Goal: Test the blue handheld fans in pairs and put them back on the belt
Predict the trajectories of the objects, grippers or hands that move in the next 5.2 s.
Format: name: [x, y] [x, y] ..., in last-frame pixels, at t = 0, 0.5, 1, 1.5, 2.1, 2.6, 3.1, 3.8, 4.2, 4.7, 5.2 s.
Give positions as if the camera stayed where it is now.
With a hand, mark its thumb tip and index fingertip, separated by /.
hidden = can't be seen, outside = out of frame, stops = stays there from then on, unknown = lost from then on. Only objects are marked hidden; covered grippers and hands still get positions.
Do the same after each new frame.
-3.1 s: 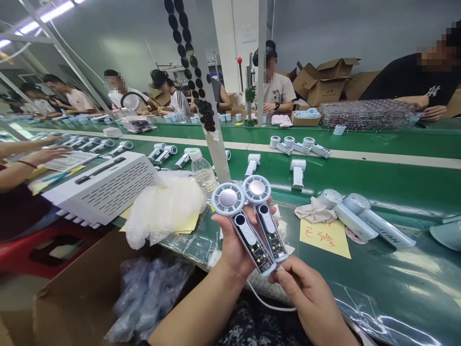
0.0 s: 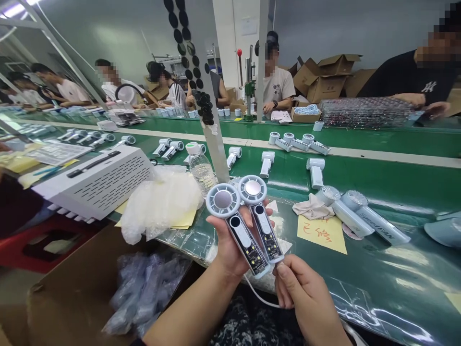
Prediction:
light blue handheld fan: [236, 227] [247, 237] [273, 249] [273, 232] [282, 235] [277, 234] [280, 235] [279, 237] [298, 250] [283, 244] [291, 250]
light blue handheld fan: [261, 217] [270, 220] [311, 222] [327, 241] [320, 241] [317, 248] [320, 246] [325, 250] [337, 262] [334, 264] [338, 262]
white charging cable: [261, 299] [270, 309] [286, 285] [302, 261] stops
left hand: [211, 218]/[250, 230] [217, 232]/[261, 235] [275, 260]/[276, 218] [290, 253]/[287, 232] [298, 260]/[295, 242] [290, 249]/[288, 245] [294, 246]/[291, 237] [283, 229]/[282, 228] [303, 254]/[289, 240] [297, 248]/[299, 245] [288, 246]/[294, 235]
right hand: [274, 261]/[277, 290] [280, 260]/[276, 290] [302, 271]/[289, 235] [326, 252]/[310, 240] [317, 254]/[303, 238] [316, 253]/[303, 245] [318, 247]/[306, 250] [334, 242]/[315, 261] [354, 246]/[319, 242] [334, 249]/[330, 268] [350, 247]/[325, 245]

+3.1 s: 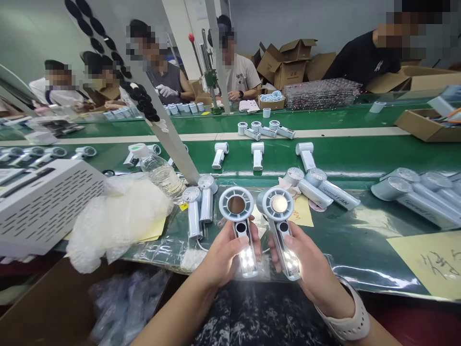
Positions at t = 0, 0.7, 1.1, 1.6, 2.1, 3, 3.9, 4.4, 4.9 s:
light blue handheld fan: [241, 229] [245, 230] [258, 239] [247, 236] [253, 241] [256, 243] [256, 272] [152, 225] [229, 224]
light blue handheld fan: [283, 230] [288, 231] [294, 240] [292, 242] [294, 239] [287, 241] [293, 259] [391, 243] [321, 229]
left hand: [253, 237]/[255, 228] [245, 222]/[248, 220] [259, 244]/[252, 231] [256, 238]/[264, 233] [249, 239]/[257, 225] [258, 247]/[253, 230] [257, 262]/[257, 245] [213, 224]/[203, 215] [230, 227]/[248, 205]
right hand: [280, 232]/[272, 236] [293, 224]/[281, 245] [308, 223]/[279, 227] [294, 230]/[289, 250] [307, 225]/[285, 228] [291, 225]/[279, 226] [288, 275]/[287, 237] [435, 249]/[392, 222] [326, 227]/[308, 222]

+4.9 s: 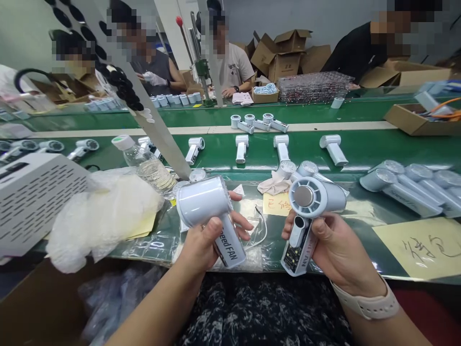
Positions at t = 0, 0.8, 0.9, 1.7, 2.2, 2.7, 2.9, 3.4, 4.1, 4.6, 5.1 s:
light blue handheld fan: [215, 217] [269, 214] [321, 171] [352, 186] stops
light blue handheld fan: [308, 219] [304, 216] [348, 175] [372, 186] stops
light blue handheld fan: [282, 148] [282, 148] [282, 148] [282, 148] [242, 167] [222, 209] [205, 211] [192, 212] [180, 220] [195, 229] [231, 233]
light blue handheld fan: [333, 149] [333, 149] [333, 149] [293, 147] [257, 145] [240, 207] [231, 205] [219, 197] [210, 202] [218, 203] [245, 194]
white charging cable: [261, 238] [261, 238] [261, 238] [261, 238] [261, 238] [255, 246] [248, 264] [228, 285] [227, 288] [232, 290] hidden
left hand: [217, 221]/[239, 199] [258, 232]/[252, 185] [249, 204]/[248, 182] [250, 200]/[248, 200] [239, 197]/[248, 186] [210, 201]/[228, 208] [192, 200]/[216, 204] [166, 212]/[212, 210] [149, 213]/[201, 218] [164, 241]/[216, 224] [215, 242]/[224, 208]
right hand: [314, 218]/[298, 214] [273, 254]/[291, 184] [320, 192]/[343, 159] unknown

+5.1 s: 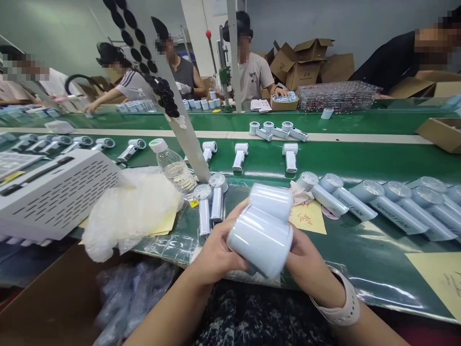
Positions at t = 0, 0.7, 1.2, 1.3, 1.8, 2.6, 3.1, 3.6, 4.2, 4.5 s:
light blue handheld fan: [259, 242] [248, 226] [252, 228] [253, 227] [246, 220] [253, 225] [269, 235] [263, 233] [276, 239] [274, 240]
light blue handheld fan: [272, 204] [303, 229] [304, 231] [303, 231] [305, 230] [302, 232] [304, 245] [313, 247] [310, 244] [307, 244]
left hand: [245, 251]/[250, 215] [259, 250]/[261, 221] [261, 243]/[264, 215] [263, 244]/[265, 218] [253, 232]/[256, 220] [267, 233]/[257, 219] [259, 236]/[260, 220] [256, 224]/[265, 228] [272, 246]/[273, 223] [273, 241]/[273, 227]
right hand: [269, 243]/[262, 216] [296, 245]/[287, 227] [297, 245]/[285, 230] [297, 246]/[286, 230] [300, 242]/[287, 237] [304, 231]/[290, 228] [312, 232]/[292, 231] [315, 229]/[297, 235] [312, 224]/[296, 213] [304, 225]/[291, 219]

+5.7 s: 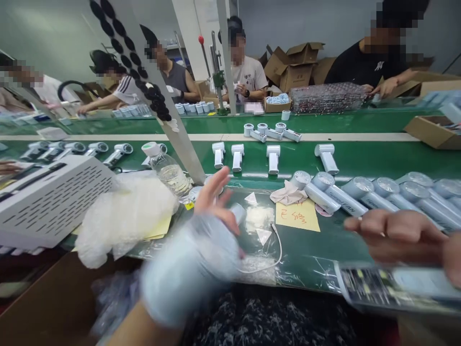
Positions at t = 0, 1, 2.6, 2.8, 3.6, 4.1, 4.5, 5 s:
light blue handheld fan: [198, 259] [268, 235] [376, 197] stops
light blue handheld fan: hidden [290, 247] [403, 199] stops
light blue handheld fan: [273, 159] [273, 159] [277, 152] [266, 144] [217, 213] [203, 212] [203, 218] [202, 222]
light blue handheld fan: [326, 157] [326, 157] [294, 145] [279, 139] [228, 197] [208, 195] stops
white charging cable: [272, 264] [272, 264] [272, 264] [272, 264] [252, 280] [241, 290] [242, 300] [243, 294]
left hand: [235, 231]/[224, 223] [273, 216]/[277, 209] [254, 210]/[252, 208] [255, 209]/[254, 209] [204, 209]/[228, 208] [184, 209]/[228, 213] [188, 214]/[228, 217] [183, 221]/[228, 223]

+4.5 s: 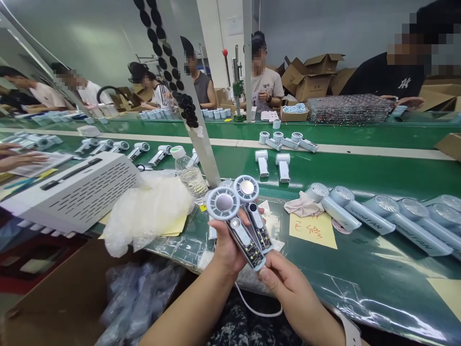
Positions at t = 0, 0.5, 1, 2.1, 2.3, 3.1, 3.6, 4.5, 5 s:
light blue handheld fan: [235, 226] [235, 231] [233, 233] [241, 231] [247, 231] [272, 231] [270, 232] [270, 236] [273, 237]
light blue handheld fan: [253, 212] [257, 214] [257, 219] [258, 211] [290, 216] [312, 239] [308, 242] [303, 241] [308, 243]
white charging cable: [258, 313] [258, 307] [255, 298] [287, 269] hidden hidden hidden hidden hidden
left hand: [213, 220]/[247, 226] [210, 226]/[247, 232] [207, 228]/[243, 235] [242, 241]/[251, 213] unknown
right hand: [259, 265]/[265, 286] [267, 262]/[270, 286] [267, 265]/[272, 290] [292, 241]/[285, 226] [289, 263]/[277, 230] [303, 250]/[295, 243] [300, 255]/[290, 249] [300, 243]/[293, 252] [305, 248]/[292, 247]

